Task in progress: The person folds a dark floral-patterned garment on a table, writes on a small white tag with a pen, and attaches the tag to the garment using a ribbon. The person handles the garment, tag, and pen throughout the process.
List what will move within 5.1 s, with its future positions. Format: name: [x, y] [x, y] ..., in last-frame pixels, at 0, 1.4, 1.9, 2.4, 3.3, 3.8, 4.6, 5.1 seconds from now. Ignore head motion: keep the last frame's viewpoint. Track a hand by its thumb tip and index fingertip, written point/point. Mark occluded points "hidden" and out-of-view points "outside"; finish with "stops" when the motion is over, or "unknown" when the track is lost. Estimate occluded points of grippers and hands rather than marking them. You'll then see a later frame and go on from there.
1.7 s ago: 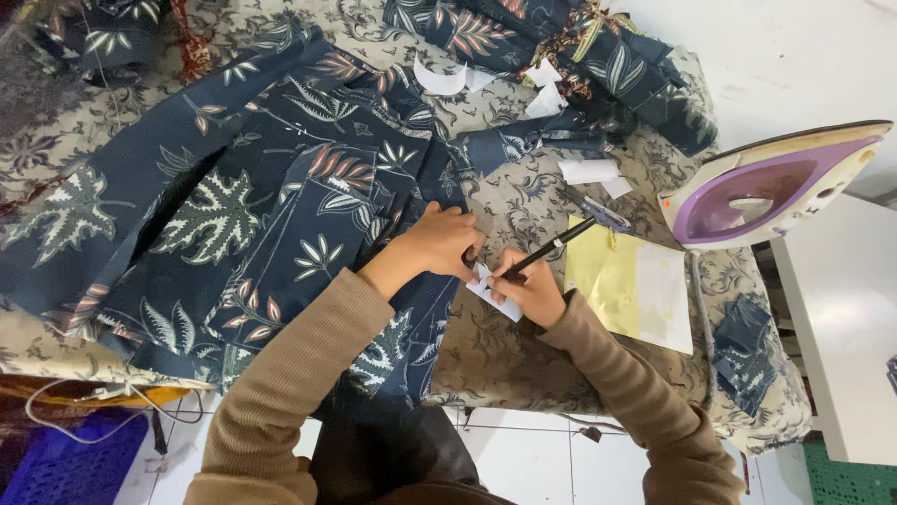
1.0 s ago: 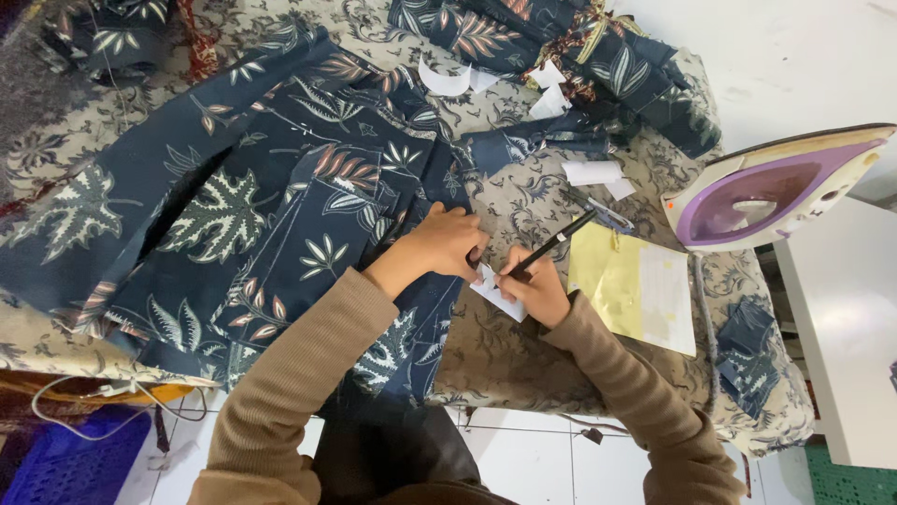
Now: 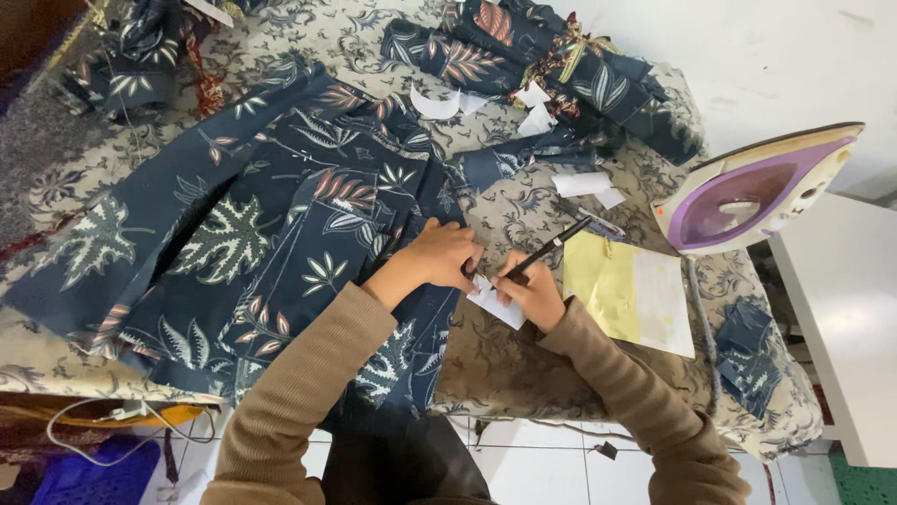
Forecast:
black pen: [544, 251] [582, 244] [603, 246] [620, 251] [543, 260] [544, 256] [548, 254] [548, 262]
left hand: [472, 299]/[462, 272] [472, 297]/[485, 281] stops
right hand: [497, 281]/[506, 284] [520, 256]/[526, 254] [550, 254]/[553, 246] [554, 248]/[561, 249] [496, 287]/[509, 281] [498, 283]/[512, 280] [499, 276]/[512, 278] [495, 293]/[511, 289]

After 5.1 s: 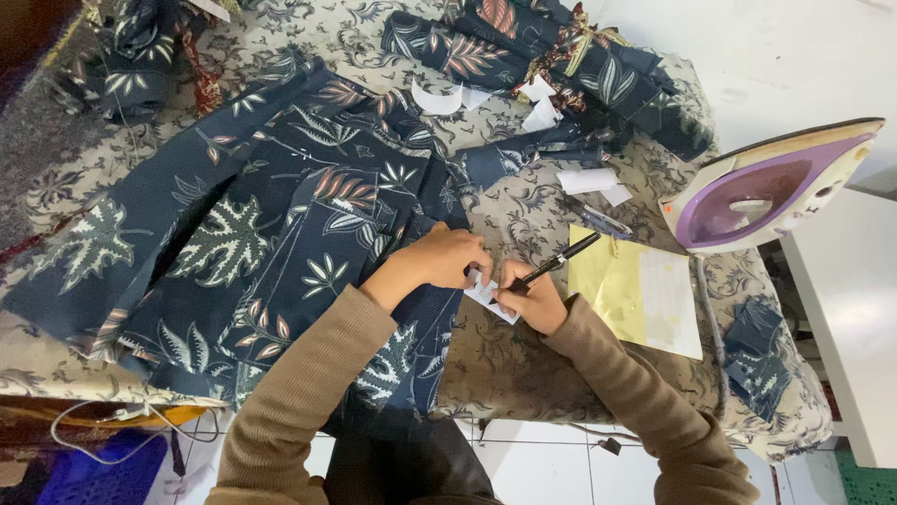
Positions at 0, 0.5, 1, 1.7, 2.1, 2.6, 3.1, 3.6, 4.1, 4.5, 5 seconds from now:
left hand: [469, 289]/[480, 284] [468, 288]/[479, 284] [474, 302]/[481, 286] [471, 299]/[479, 284] [473, 302]/[478, 286] [471, 303]/[477, 284] [473, 304]/[478, 285] [473, 304]/[478, 285] [472, 303]/[480, 284] [472, 305]/[478, 285] [483, 304]/[475, 284]
right hand: [496, 294]/[512, 291] [498, 292]/[513, 289] [503, 280]/[515, 282] [505, 282]/[519, 281] [500, 289]/[516, 288] [499, 290]/[514, 288] [503, 282]/[519, 284] [507, 281]/[521, 282] [502, 291]/[520, 290] [512, 279]/[525, 280] [505, 295]/[521, 292]

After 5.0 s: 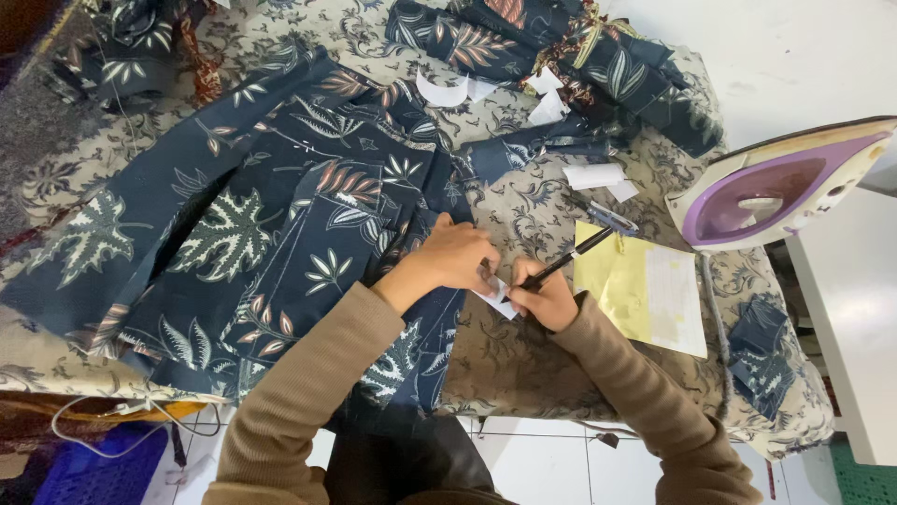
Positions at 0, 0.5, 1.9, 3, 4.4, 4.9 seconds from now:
black pen: [561, 262] [558, 261] [565, 256] [579, 269] stops

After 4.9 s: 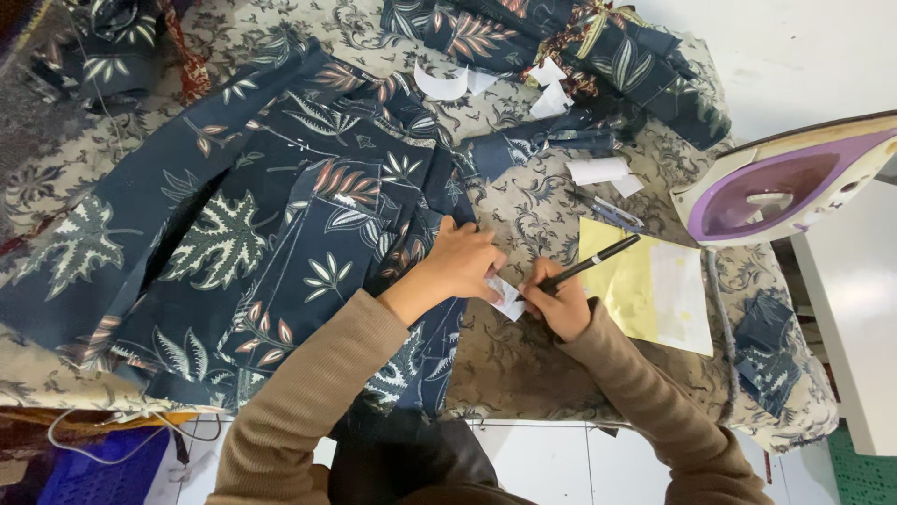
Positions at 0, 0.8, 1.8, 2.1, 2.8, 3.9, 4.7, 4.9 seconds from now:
black pen: [580, 267] [587, 262] [587, 277] [589, 274] [591, 267] [592, 266] [556, 261] [556, 261]
small white tag: [505, 297] [507, 297] [505, 296] [506, 297] [508, 297] [508, 296] [506, 274] [503, 262]
left hand: [496, 309]/[484, 279] [497, 307]/[483, 279] [496, 309]/[483, 281] [495, 308]/[482, 279] [495, 309]/[482, 280] [493, 308]/[481, 279] [501, 257]/[521, 242] [497, 257]/[509, 216]
right hand: [525, 288]/[540, 289] [531, 283]/[547, 285] [527, 299]/[544, 300] [530, 295]/[547, 299] [536, 291]/[551, 295] [541, 283]/[555, 288] [624, 245]/[638, 232] [646, 231]/[656, 224]

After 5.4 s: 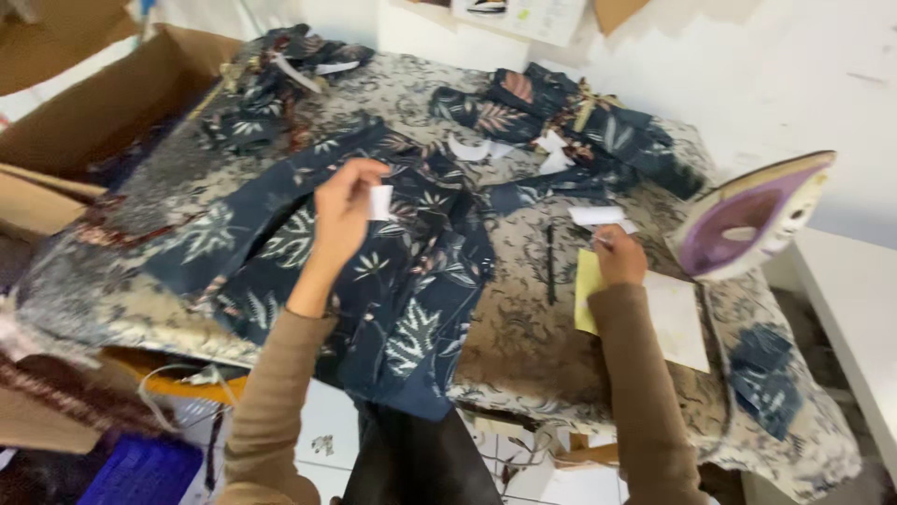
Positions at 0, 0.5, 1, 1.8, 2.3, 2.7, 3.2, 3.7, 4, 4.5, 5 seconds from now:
dark floral garment: [357, 260] [357, 260] [368, 267] [391, 278] [356, 260] [336, 247] stops
red-brown patterned ribbon: hidden hidden hidden hidden hidden hidden [27, 389] [222, 277] [372, 192] [326, 289] [433, 187]
left hand: [363, 188]/[380, 170] [66, 300]/[64, 279] [161, 172]/[161, 175] [257, 347]/[267, 282] [171, 250]/[190, 258] outside outside outside [436, 250]/[460, 222] [473, 286]/[496, 281] [407, 176]/[412, 179]
right hand: [596, 239]/[601, 233] [583, 244]/[585, 237] [561, 226]/[566, 221] [453, 267]/[451, 260] [453, 268]/[449, 258] [450, 264]/[446, 254] [452, 269]/[448, 259] [451, 268]/[448, 260] [492, 236]/[442, 248] [647, 201]/[634, 197] [666, 215]/[654, 209]

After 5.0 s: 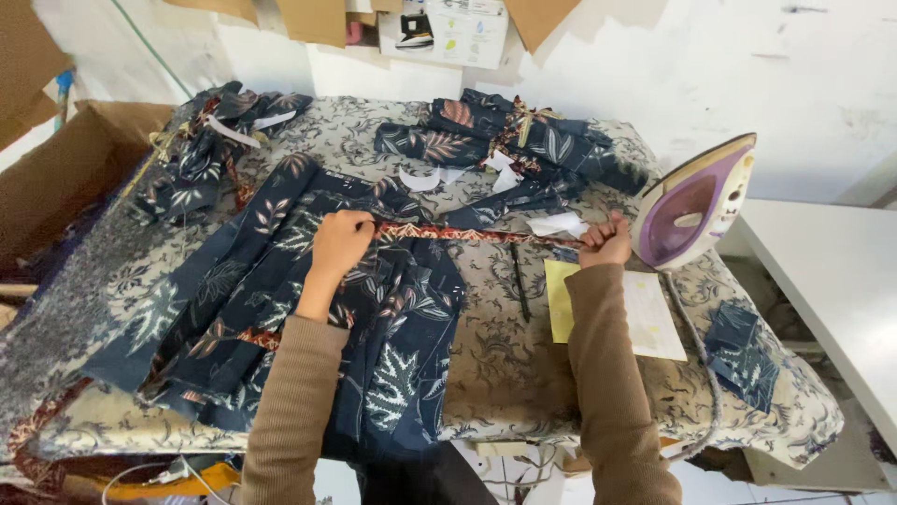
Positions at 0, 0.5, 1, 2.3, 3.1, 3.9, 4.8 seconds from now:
red-brown patterned ribbon: [399, 230] [379, 262] [334, 272] stops
left hand: [371, 225]/[377, 226] [359, 208]/[347, 191] [473, 287]/[463, 264] [448, 267]/[450, 253] [445, 253]/[451, 250] [452, 259]/[459, 257] [436, 274]/[444, 252]
right hand: [626, 218]/[614, 215] [498, 261]/[491, 260] [468, 271]/[470, 269] [468, 252]/[472, 252] [465, 258]/[458, 251] [465, 254]/[457, 269] [462, 262]/[466, 259]

